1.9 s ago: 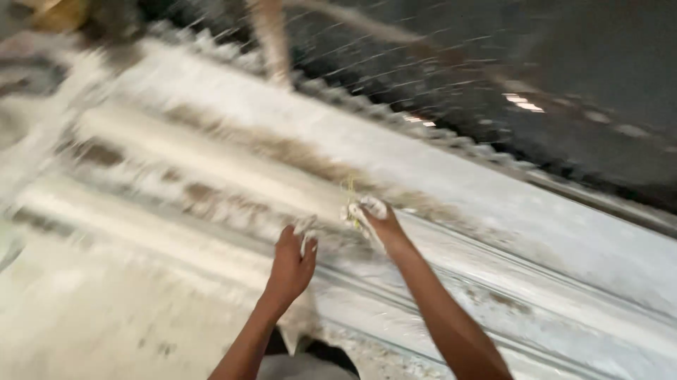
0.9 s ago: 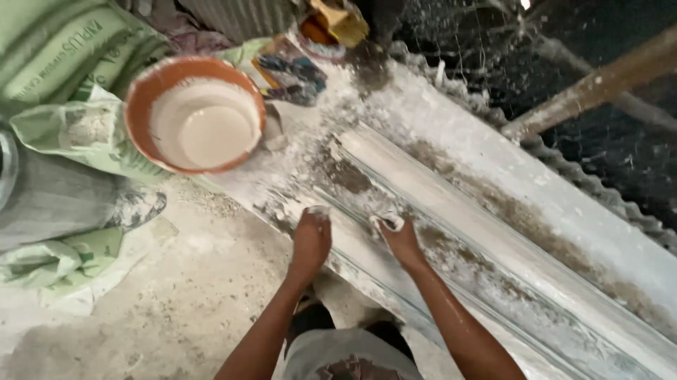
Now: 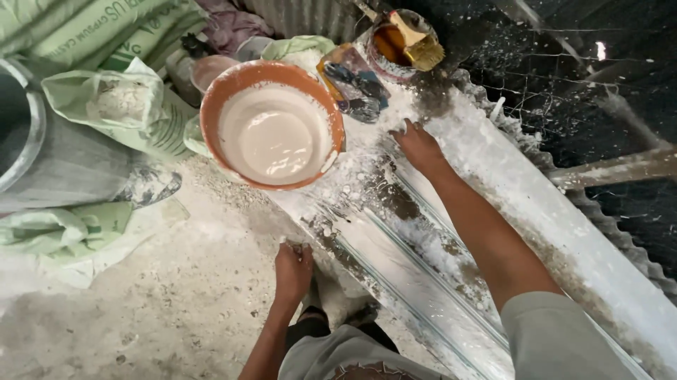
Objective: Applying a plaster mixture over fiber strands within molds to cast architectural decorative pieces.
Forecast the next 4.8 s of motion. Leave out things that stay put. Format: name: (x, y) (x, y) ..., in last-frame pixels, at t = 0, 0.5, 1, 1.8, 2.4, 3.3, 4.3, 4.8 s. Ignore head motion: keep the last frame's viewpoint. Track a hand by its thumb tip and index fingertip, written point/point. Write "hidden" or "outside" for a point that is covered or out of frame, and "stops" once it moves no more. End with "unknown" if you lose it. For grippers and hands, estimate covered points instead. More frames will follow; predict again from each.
left hand: (308, 244)/(299, 245) (333, 217)/(326, 207) (344, 211)/(339, 200) (338, 211)/(333, 208) (342, 206)/(339, 202) (340, 243)/(332, 233) (349, 248)/(349, 238) (359, 249)/(353, 233)
right hand: (407, 143)/(397, 130) (387, 185)/(390, 187) (346, 221)/(348, 212) (342, 226)/(350, 208) (372, 216)/(390, 214) (368, 227)/(372, 221) (369, 237)/(375, 231) (418, 276)/(425, 271)

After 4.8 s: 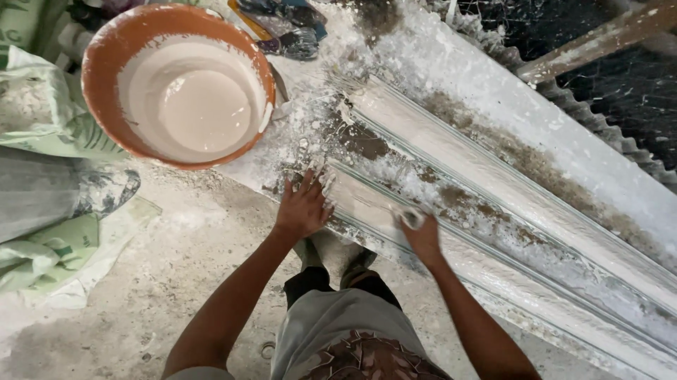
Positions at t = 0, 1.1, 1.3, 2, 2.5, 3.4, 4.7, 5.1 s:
left hand: (330, 208)/(321, 193) (464, 272)/(467, 245) (491, 285)/(493, 261) (460, 275)/(445, 264) (330, 205)/(315, 194) (328, 209)/(320, 195) (347, 99)/(345, 94) (352, 78)/(349, 78)
right hand: (398, 218)/(404, 212) (506, 285)/(501, 283) (513, 287)/(524, 283) (504, 278)/(506, 268) (411, 238)/(415, 215) (358, 213)/(371, 187) (365, 102)/(365, 92) (372, 86)/(374, 80)

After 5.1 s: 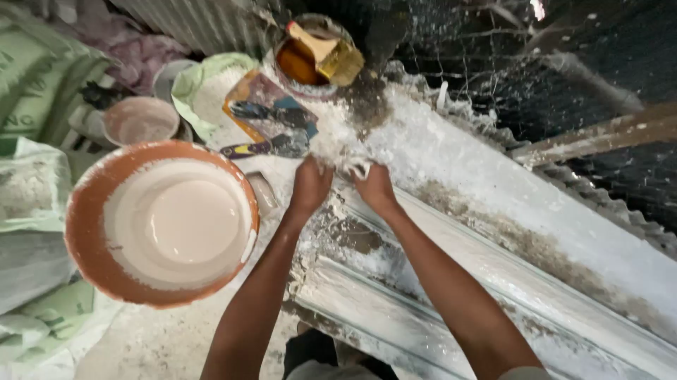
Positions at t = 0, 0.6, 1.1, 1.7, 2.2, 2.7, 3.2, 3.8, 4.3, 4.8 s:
left hand: (330, 166)/(327, 165) (341, 183)/(338, 174) (332, 177)/(330, 173) (336, 189)/(334, 188) (346, 218)/(343, 218) (363, 220)/(361, 213) (373, 219)/(364, 203) (381, 216)/(372, 202) (366, 219)/(355, 210) (353, 228)/(347, 220)
right hand: (351, 171)/(353, 165) (347, 198)/(352, 177) (350, 192)/(350, 181) (386, 189)/(402, 185) (369, 203)/(378, 191) (372, 207)/(390, 196) (421, 237)/(431, 225) (441, 238)/(451, 234) (429, 242)/(456, 232) (357, 213)/(378, 192)

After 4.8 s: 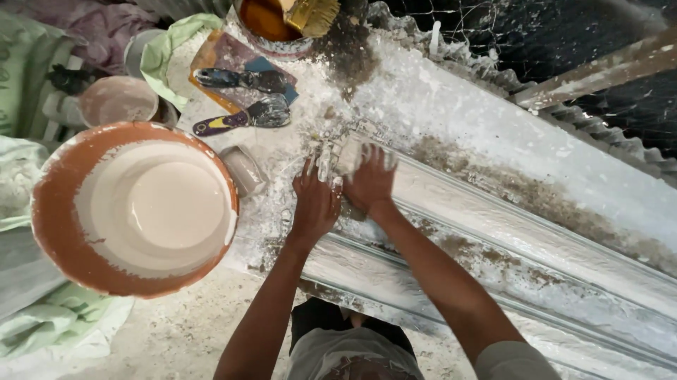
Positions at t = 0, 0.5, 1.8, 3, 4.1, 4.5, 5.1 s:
left hand: (336, 191)/(330, 182) (333, 231)/(326, 224) (325, 258)/(310, 240) (438, 223)/(426, 216) (290, 258)/(267, 242) (278, 258)/(258, 244) (72, 216)/(39, 211)
right hand: (343, 175)/(364, 150) (474, 236)/(484, 203) (395, 131)/(400, 126) (471, 178)/(481, 168) (337, 161)/(357, 135) (488, 201)/(497, 175) (251, 151)/(246, 125)

